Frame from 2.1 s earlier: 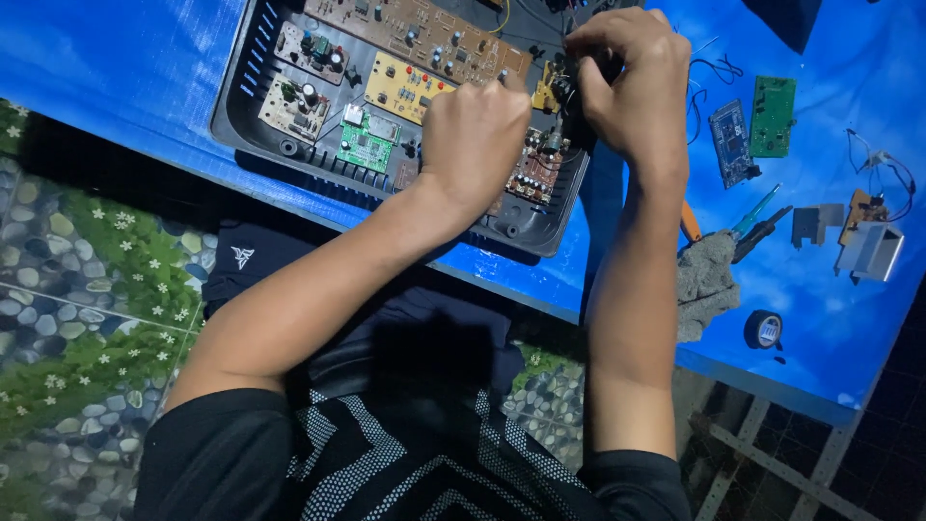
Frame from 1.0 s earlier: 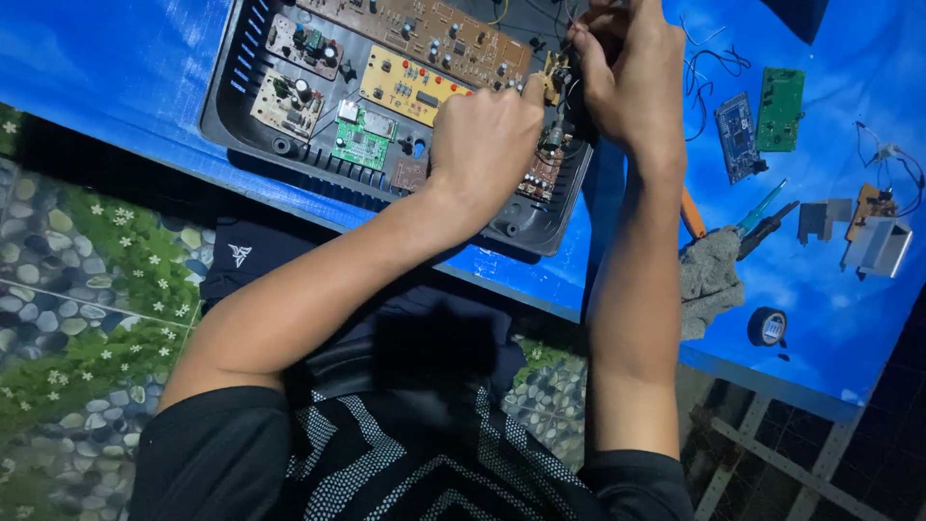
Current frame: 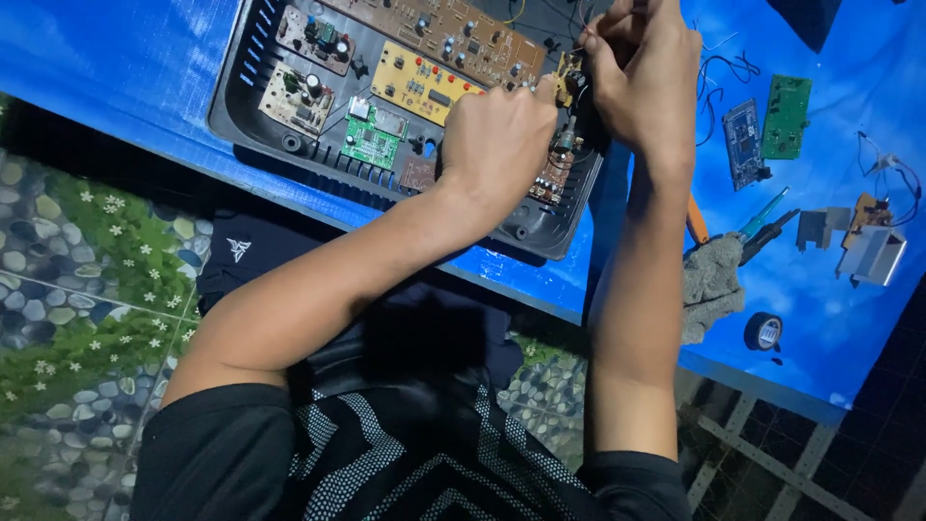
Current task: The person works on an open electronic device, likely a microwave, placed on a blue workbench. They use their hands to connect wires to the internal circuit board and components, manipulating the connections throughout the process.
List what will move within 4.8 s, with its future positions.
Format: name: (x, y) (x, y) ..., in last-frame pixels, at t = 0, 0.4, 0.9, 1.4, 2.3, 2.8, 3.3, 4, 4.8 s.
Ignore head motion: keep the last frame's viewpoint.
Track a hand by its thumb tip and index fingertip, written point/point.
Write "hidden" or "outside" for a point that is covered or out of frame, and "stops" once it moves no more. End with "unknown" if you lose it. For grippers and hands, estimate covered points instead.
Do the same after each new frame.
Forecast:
left hand: (523, 108)/(522, 94) (526, 106)/(526, 86) (525, 109)/(525, 85) (525, 110)/(522, 91) (521, 116)/(519, 116) (524, 112)/(521, 117) (524, 110)/(520, 106) (529, 109)/(521, 99) (526, 110)/(532, 80)
right hand: (590, 35)/(612, 17) (594, 42)/(620, 17) (583, 51)/(588, 9) (594, 64)/(584, 24) (556, 57)/(570, 41) (559, 47)/(567, 43) (570, 52)/(577, 29) (576, 49)/(611, 16) (628, 71)/(637, 61)

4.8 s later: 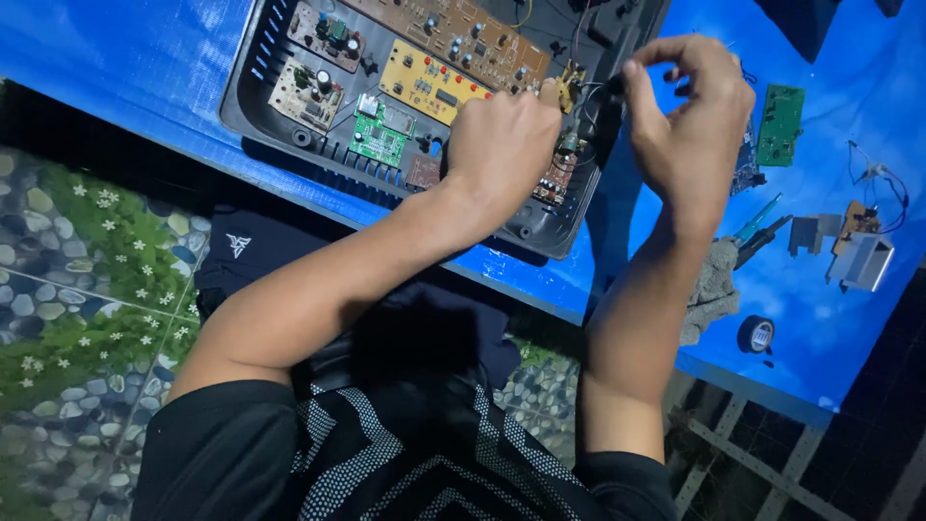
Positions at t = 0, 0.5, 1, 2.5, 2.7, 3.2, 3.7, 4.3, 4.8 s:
right hand: (631, 74)/(640, 64) (601, 96)/(606, 70) (601, 91)/(603, 75) (598, 86)/(603, 60) (602, 78)/(604, 68) (615, 81)/(615, 61) (600, 80)/(600, 67) (592, 80)/(593, 65) (592, 75)/(595, 54)

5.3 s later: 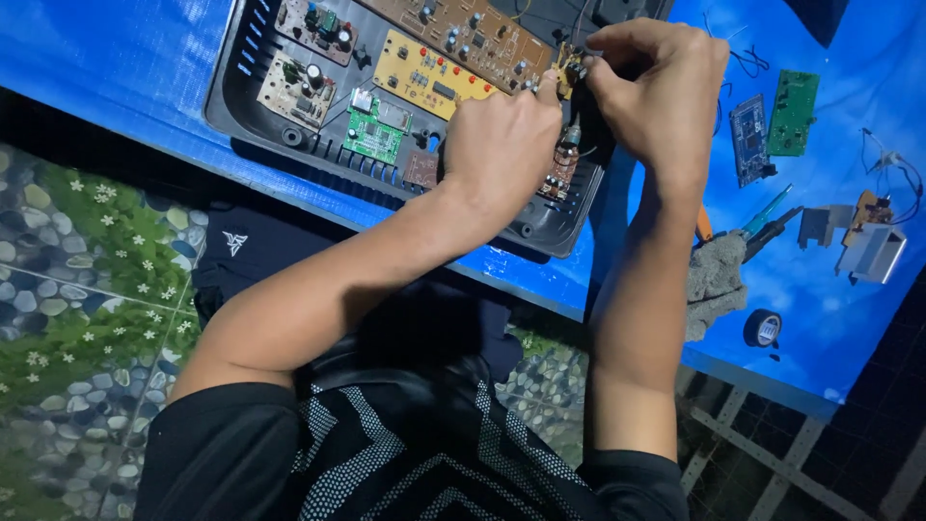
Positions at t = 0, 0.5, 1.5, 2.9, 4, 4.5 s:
right hand: (601, 59)/(597, 32) (595, 55)/(599, 26) (596, 62)/(573, 42) (594, 68)/(574, 51) (593, 64)/(583, 37) (588, 49)/(584, 34)

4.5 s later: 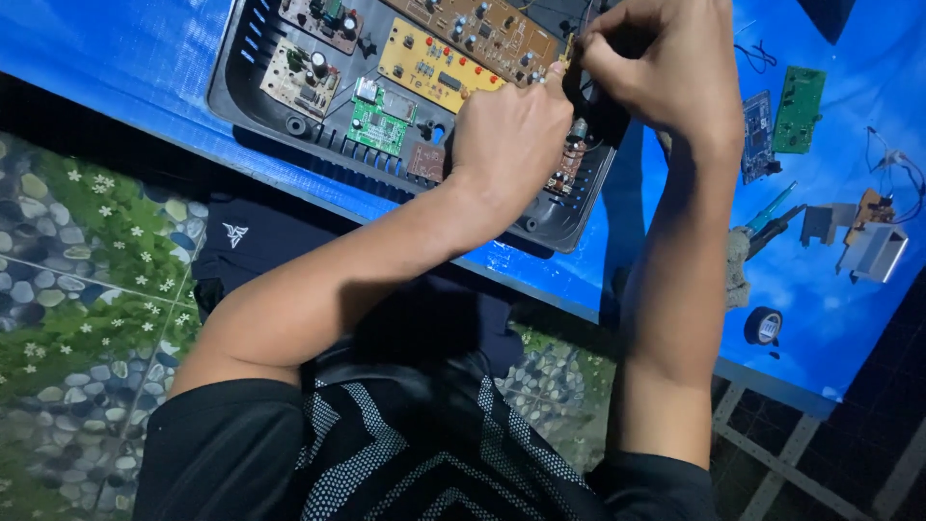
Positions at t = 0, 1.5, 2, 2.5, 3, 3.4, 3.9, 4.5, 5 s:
thin red and black fan wire: (584, 25) (585, 0) (585, 1) (582, 6) (573, 9) (578, 12) stops
left hand: (538, 102)/(546, 59) (540, 108)/(549, 66) (543, 105)/(548, 64) (543, 105)/(536, 86) (544, 104)/(543, 64) (544, 105)/(547, 68) (544, 103)/(542, 70) (543, 110)/(550, 64) (538, 105)/(547, 63)
right hand: (596, 44)/(592, 29) (590, 17)/(593, 14) (598, 21)/(589, 10) (562, 42)/(581, 11) (572, 30)/(579, 13) (582, 31)/(586, 19) (583, 30)/(621, 18) (590, 34)/(605, 25) (590, 35)/(595, 8)

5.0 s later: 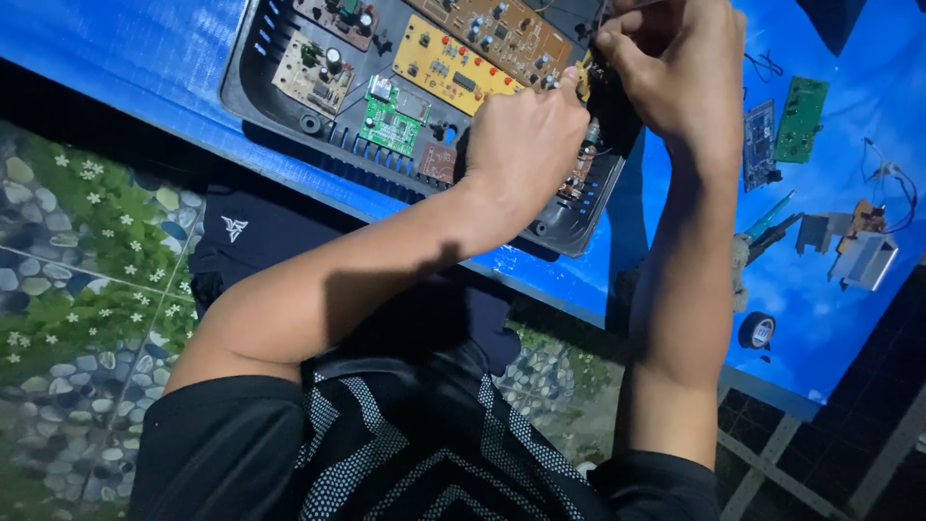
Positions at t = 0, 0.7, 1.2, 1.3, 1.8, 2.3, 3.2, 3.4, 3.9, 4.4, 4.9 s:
thin red and black fan wire: (599, 19) (601, 16) (600, 12) (601, 10) (597, 11) (595, 13) (620, 16) (629, 16) stops
right hand: (608, 38)/(616, 11) (609, 36)/(622, 9) (614, 36)/(602, 12) (616, 37)/(605, 15) (607, 20)/(611, 10) (606, 19)/(612, 14) (618, 39)/outside (623, 37)/(653, 2) (629, 31)/outside (636, 27)/(676, 1) (640, 20)/outside

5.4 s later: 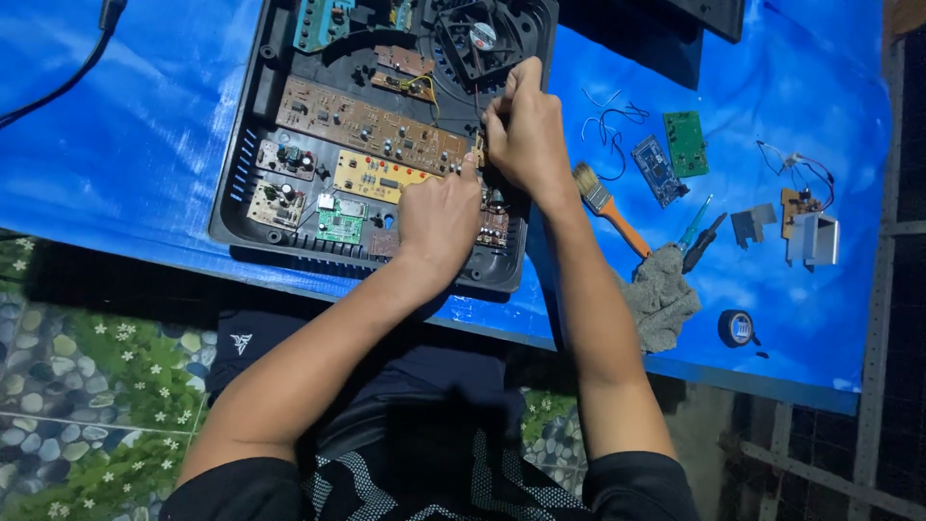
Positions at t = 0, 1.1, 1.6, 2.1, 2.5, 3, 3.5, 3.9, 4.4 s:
right hand: (492, 113)/(514, 96) (487, 124)/(502, 92) (491, 119)/(504, 92) (490, 122)/(505, 91) (486, 122)/(501, 101) (487, 121)/(506, 96) (486, 130)/(506, 97) stops

